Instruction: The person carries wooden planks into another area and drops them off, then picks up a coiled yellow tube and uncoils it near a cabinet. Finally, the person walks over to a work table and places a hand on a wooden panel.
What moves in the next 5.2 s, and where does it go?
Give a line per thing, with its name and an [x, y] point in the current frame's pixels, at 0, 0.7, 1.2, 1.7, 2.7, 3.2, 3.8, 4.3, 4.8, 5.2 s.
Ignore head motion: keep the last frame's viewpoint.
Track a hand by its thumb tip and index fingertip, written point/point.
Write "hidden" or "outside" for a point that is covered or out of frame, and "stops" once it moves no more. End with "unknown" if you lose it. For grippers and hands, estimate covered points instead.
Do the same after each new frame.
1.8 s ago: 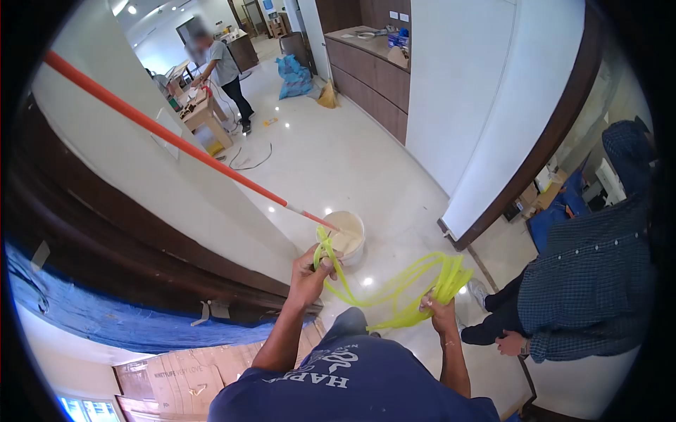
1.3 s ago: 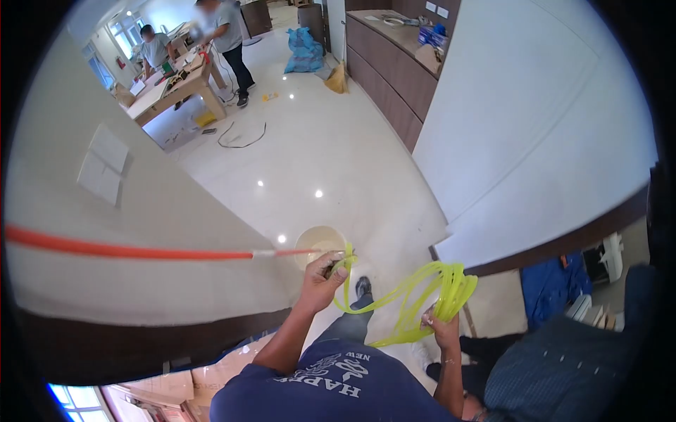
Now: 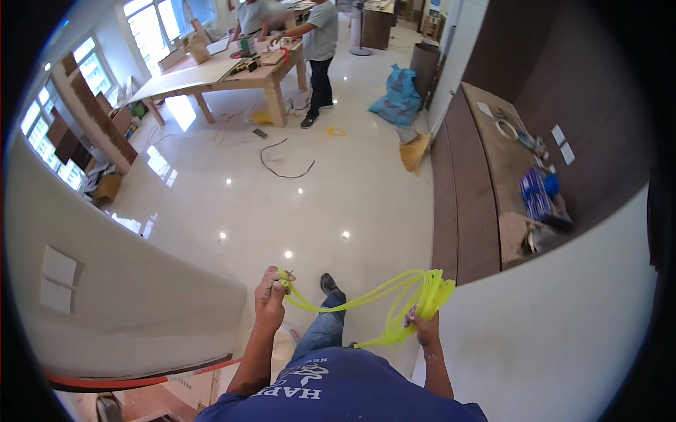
coiled yellow tube: [419, 303] [280, 116] [220, 100] [162, 106] [126, 100] [113, 101] [111, 92] [108, 88] [105, 91] [106, 93]
left hand: [280, 280]/[293, 279] [178, 162]/[189, 164] [148, 136]/[152, 140] [121, 149]/[123, 155] [98, 123]/[99, 126] [94, 120]/[95, 122] [99, 98]/[101, 99] stops
right hand: [411, 314]/[415, 310] [299, 145]/[301, 143] [228, 119]/[230, 119] [169, 112]/[170, 113] [131, 103]/[132, 104] [117, 102]/[118, 103] [111, 97]/[112, 98] [108, 91]/[109, 91] [105, 96]/[105, 96] [108, 99]/[108, 99]

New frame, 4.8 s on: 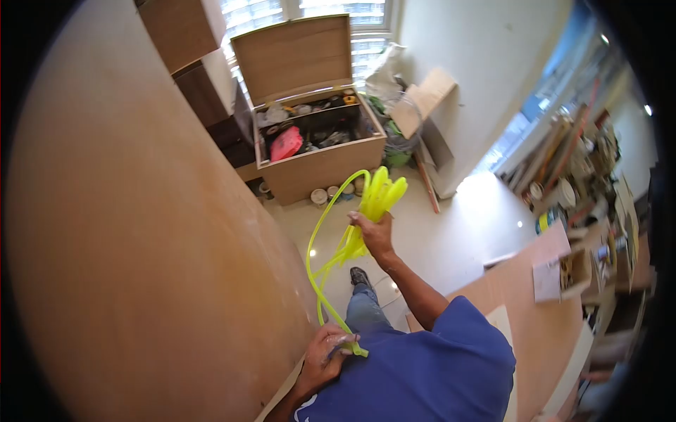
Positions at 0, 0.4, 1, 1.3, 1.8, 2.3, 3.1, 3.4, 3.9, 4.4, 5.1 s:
coiled yellow tube: [374, 206] [371, 184] [312, 173] [267, 161] [260, 174] [232, 193] [231, 158] [238, 143] [234, 127] stops
left hand: [347, 345]/[351, 337] [317, 249]/[316, 247] [283, 156]/[282, 161] [271, 129]/[269, 136] [244, 114]/[241, 116] [222, 105]/[220, 110] [203, 110]/[200, 113] [202, 84]/[203, 84] [196, 66]/[194, 63] stops
right hand: [354, 214]/[356, 214] [359, 174]/[358, 173] [317, 164]/[314, 164] [281, 145]/[278, 144] [265, 152]/[261, 151] [233, 158]/[225, 160] [237, 146]/[233, 152] [215, 95]/[211, 99] [208, 71]/[209, 68] stops

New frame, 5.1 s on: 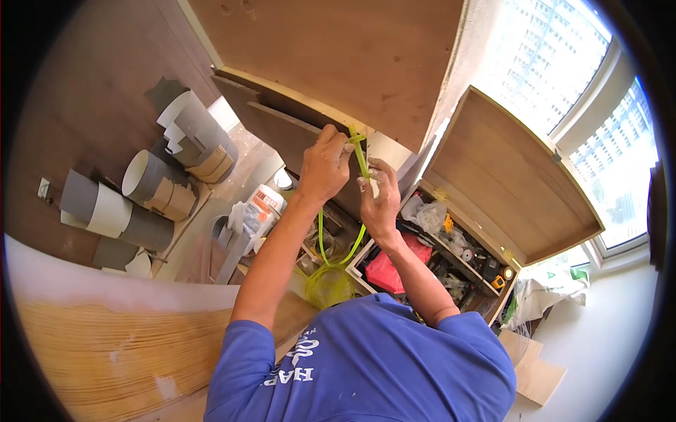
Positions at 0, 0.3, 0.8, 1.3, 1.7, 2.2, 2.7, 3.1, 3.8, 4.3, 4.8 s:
coiled yellow tube: [331, 274] [331, 269] [314, 277] [317, 292] [321, 302] [290, 279] [257, 261] [330, 284] stops
dark brown cabinet door: [343, 185] [335, 172] [318, 160] [314, 172] [294, 185] [273, 193] [270, 196] [280, 171] [349, 159] stops
left hand: [350, 145]/[345, 144] [347, 140]/[344, 139] [286, 131]/[288, 125] [272, 124]/[271, 109] [242, 164]/[238, 147] [196, 195]/[194, 190] [213, 180]/[222, 179] [219, 159]/[218, 152] [307, 307]/[304, 302] [314, 379]/[312, 376] [333, 419]/[331, 415]
right hand: [362, 180]/[369, 170] [349, 178]/[358, 167] [346, 174]/[347, 156] [344, 176]/[343, 159] [324, 173]/[321, 150] [318, 172]/[311, 157] [314, 172]/[305, 158] [308, 167]/[300, 145] [371, 291]/[369, 283] [396, 329]/[396, 325] [385, 362]/[388, 368]

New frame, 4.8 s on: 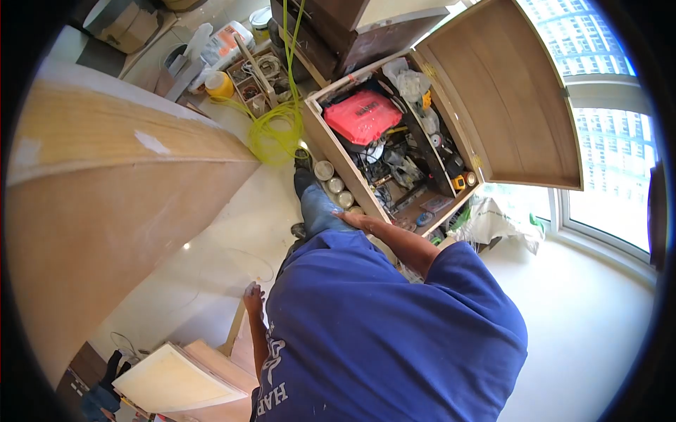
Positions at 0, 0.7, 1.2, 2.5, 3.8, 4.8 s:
left hand: [258, 286]/[255, 280] [275, 314]/[274, 312] [281, 321]/[282, 319] [192, 375]/[205, 389] [186, 371]/[203, 386] [186, 368]/[204, 385]
right hand: [331, 212]/[331, 224] [327, 200]/[326, 196] [317, 176]/[314, 172] [174, 300]/[171, 298] [146, 311]/[146, 307] [135, 301]/[135, 295]

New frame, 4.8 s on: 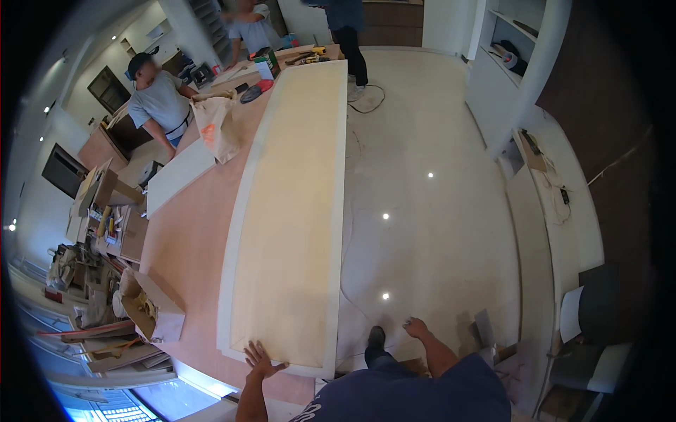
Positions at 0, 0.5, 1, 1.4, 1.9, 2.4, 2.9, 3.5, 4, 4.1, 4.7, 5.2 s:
left hand: [291, 368]/[256, 343] [291, 368]/[256, 343] [292, 369]/[256, 345] [290, 367]/[256, 344] [284, 357]/[257, 343] [264, 289]/[247, 282] [350, 138]/[339, 128] [352, 103]/[338, 98] [350, 71]/[335, 68] [349, 68]/[335, 66] [344, 61]/[331, 62] [344, 60]/[332, 60]
right hand: [402, 325]/[405, 322] [429, 342]/[433, 341] [452, 359]/[455, 359] [462, 362]/[465, 362] [462, 314]/[463, 315] [467, 220]/[464, 222] [442, 212]/[444, 214] [441, 121]/[445, 133] [433, 106]/[437, 109] [430, 95]/[435, 99] [435, 97]/[436, 100] [427, 79]/[427, 81]

